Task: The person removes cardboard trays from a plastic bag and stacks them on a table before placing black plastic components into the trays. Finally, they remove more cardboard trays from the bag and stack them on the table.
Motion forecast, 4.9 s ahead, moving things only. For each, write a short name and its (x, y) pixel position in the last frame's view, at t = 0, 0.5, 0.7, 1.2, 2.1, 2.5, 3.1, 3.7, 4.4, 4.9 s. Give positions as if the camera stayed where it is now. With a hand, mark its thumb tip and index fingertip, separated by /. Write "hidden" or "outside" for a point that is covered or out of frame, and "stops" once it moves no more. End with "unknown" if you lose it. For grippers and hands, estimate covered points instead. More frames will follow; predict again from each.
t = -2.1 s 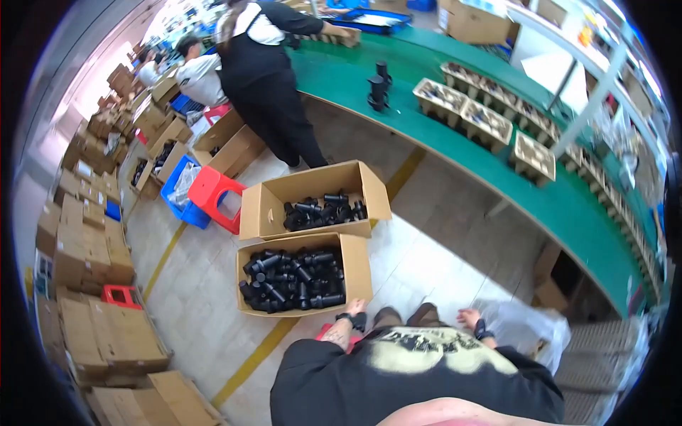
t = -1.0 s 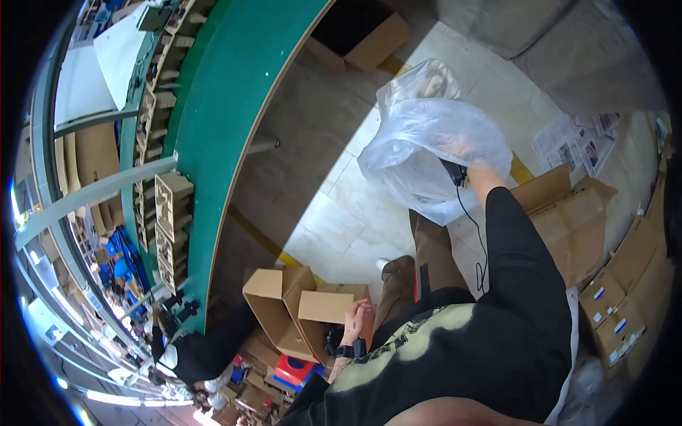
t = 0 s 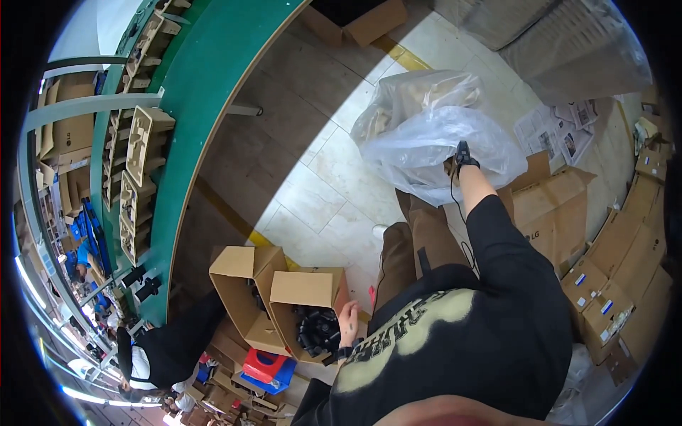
clear plastic bag: (439, 144) (434, 129) (434, 133) (440, 145) (417, 144) (427, 144) (430, 133) (444, 144) (447, 132) (435, 113)
stack of cardboard trays: hidden hidden hidden hidden (451, 179) (471, 172) (467, 158) (467, 170) (469, 166) (464, 174)
left hand: (355, 307)/(357, 302) (365, 289)/(368, 285) (366, 276)/(369, 272) (383, 269)/(386, 265) (343, 95)/(354, 79) (452, 190)/(447, 170) (378, 291)/(374, 279) (358, 324)/(354, 316) (350, 326)/(346, 317) (450, 139)/(456, 141)
right hand: (464, 145)/(452, 147) (443, 129)/(448, 122) (443, 126)/(449, 121) (454, 164)/(458, 161) (482, 165)/(482, 162) (495, 145)/(494, 145) (486, 149)/(493, 145) (492, 162)/(499, 153) (482, 169)/(488, 160) (475, 172)/(487, 165)

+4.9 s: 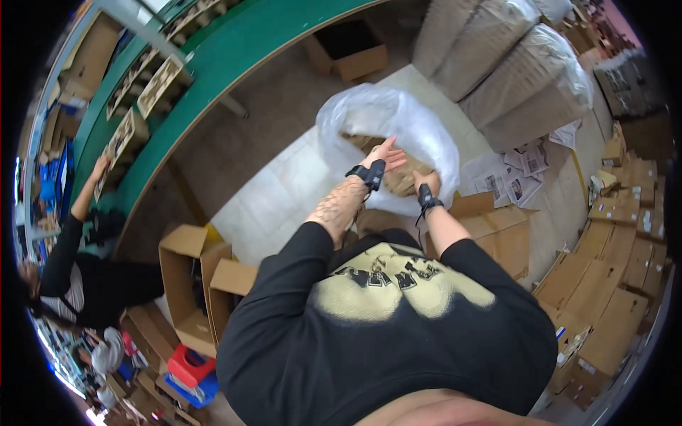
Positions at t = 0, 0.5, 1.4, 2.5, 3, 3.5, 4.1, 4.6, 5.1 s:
clear plastic bag: (386, 133) (396, 119) (372, 162) (380, 152) (366, 162) (357, 181) (330, 181) (342, 163) (385, 107)
stack of cardboard trays: (403, 176) (403, 149) (390, 187) (388, 165) (378, 171) (373, 196) (346, 211) (355, 187) (394, 141)
left hand: (393, 143)/(399, 149) (432, 125)/(431, 116) (405, 146)/(403, 140) (439, 166)/(435, 157) (436, 171)/(441, 159) (315, 227)/(317, 220) (330, 191)/(326, 187) (346, 137)/(342, 137) (430, 79)/(428, 78)
right hand: (412, 172)/(424, 171) (410, 148)/(421, 149) (390, 194)/(404, 188) (391, 172)/(400, 165) (383, 186)/(394, 176) (381, 201)/(388, 186) (358, 215)/(350, 201) (367, 192)/(361, 176) (403, 129)/(404, 120)

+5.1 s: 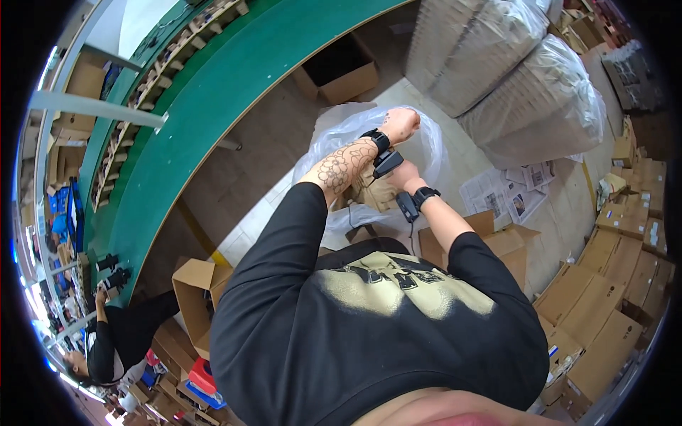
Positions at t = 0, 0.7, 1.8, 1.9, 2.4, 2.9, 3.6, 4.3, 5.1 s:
clear plastic bag: (368, 160) (379, 152) (368, 169) (368, 169) (368, 169) hidden hidden hidden hidden
stack of cardboard trays: (378, 190) (382, 172) (455, 166) (475, 152) (243, 206) (171, 250) (130, 175) (117, 184) (133, 174)
molded cardboard tray: hidden hidden hidden hidden hidden (166, 246) (137, 159) (128, 164) (139, 217)
left hand: (416, 129)/(414, 127) (407, 132)/(406, 129) (255, 151)/(248, 137) (228, 207)/(222, 196) (218, 294)/(218, 263) (162, 326)/(157, 300) (140, 213)/(132, 206) (106, 205)/(114, 202) (128, 240)/(129, 241)
right hand: (388, 177)/(391, 166) (394, 180)/(399, 163) (494, 172)/(495, 142) (542, 168)/(543, 132) (362, 171)/(350, 150) (203, 218)/(202, 220) (147, 129)/(148, 131) (125, 118)/(133, 110) (153, 124)/(156, 114)

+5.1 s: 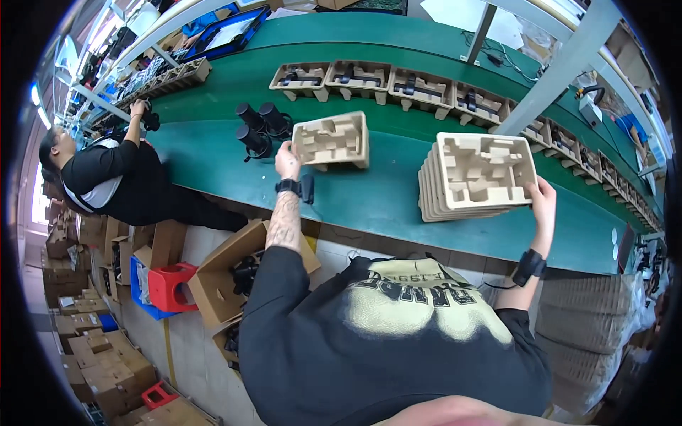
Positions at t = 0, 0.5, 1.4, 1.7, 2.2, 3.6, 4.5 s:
stack of cardboard trays: (477, 178) (445, 199) (492, 188) (516, 205) (516, 205) (527, 214) (520, 214)
molded cardboard tray: (330, 141) (334, 125) stops
molded cardboard tray: (485, 170) (499, 170) (354, 172) stops
molded cardboard tray: hidden hidden (498, 178) (533, 179) (551, 164) (444, 126) (444, 126)
molded cardboard tray: hidden hidden hidden hidden (548, 225) (419, 187) (447, 184)
molded cardboard tray: hidden hidden hidden hidden hidden (544, 210) (557, 209)
left hand: (295, 143)/(290, 143) (462, 161)/(455, 162) (356, 167)/(353, 169) (493, 169)/(480, 175) (490, 142)/(481, 147) (382, 186)/(374, 187) (495, 207)/(486, 214)
right hand: (530, 182)/(531, 172) (545, 178)/(544, 168) (532, 196)/(531, 188) (559, 194)/(559, 185) (599, 208)/(594, 191) (555, 231)/(557, 222) (556, 244)/(561, 228)

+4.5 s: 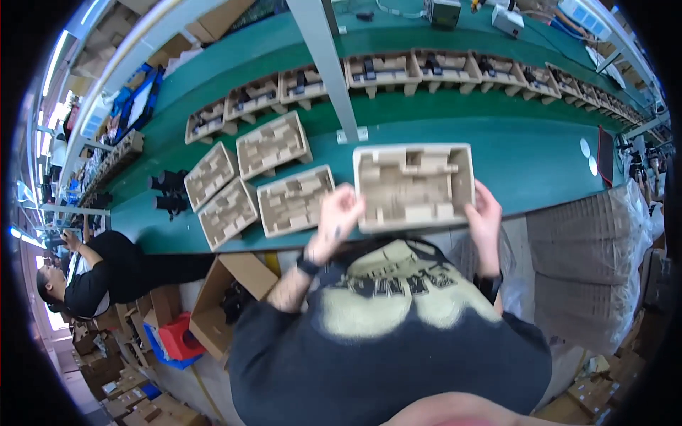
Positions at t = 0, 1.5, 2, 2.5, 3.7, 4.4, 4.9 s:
stack of cardboard trays: (413, 189) (412, 192) (469, 190) (442, 206) (465, 188) (435, 142) (450, 147)
molded cardboard tray: (413, 186) (389, 190) (365, 145) (361, 154) stops
molded cardboard tray: hidden hidden (462, 187) (429, 206) (397, 204) stops
left hand: (358, 201)/(351, 212) (393, 178)/(395, 174) (406, 139)/(396, 141) (439, 214)/(436, 217) (406, 215)/(402, 206) (413, 227)/(420, 212) (370, 216)/(369, 213)
right hand: (470, 211)/(474, 187) (441, 228)/(429, 170) (483, 229)/(498, 174) (452, 244)/(445, 191) (481, 231)/(488, 175) (467, 165)/(468, 132) (441, 204)/(443, 183)

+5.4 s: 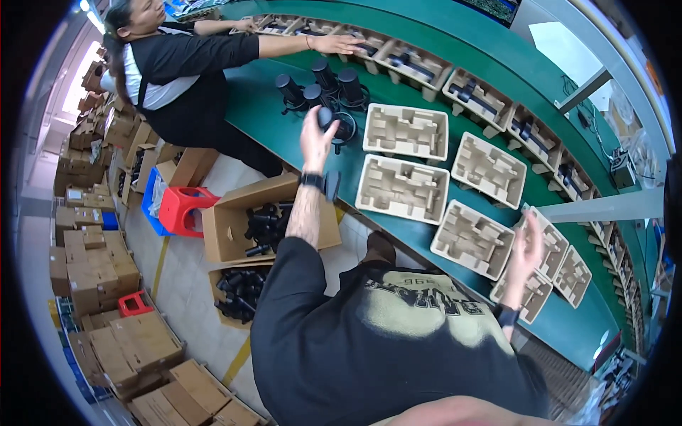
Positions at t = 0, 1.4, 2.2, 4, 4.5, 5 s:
black plastic component: (336, 125) (396, 119) stops
black plastic component: (352, 91) (349, 106) (476, 152) stops
black plastic component: (324, 76) (324, 76) (349, 80) (378, 187) (385, 181) (385, 181)
black plastic component: (314, 96) (314, 96) (314, 96) (318, 58) (412, 191) (463, 226)
black plastic component: (291, 92) (291, 92) (291, 92) (291, 92) (291, 92) (292, 64)
left hand: (331, 125)/(310, 112) (317, 106)/(329, 110) (355, 73)/(352, 61) (313, 61)/(295, 53) (345, 131)/(339, 129) (296, 72)/(284, 59)
right hand: (516, 236)/(526, 218) (398, 158)/(408, 132) (499, 176)/(502, 155) (386, 200)/(388, 166) (396, 209)/(419, 177) (487, 243)/(501, 228)

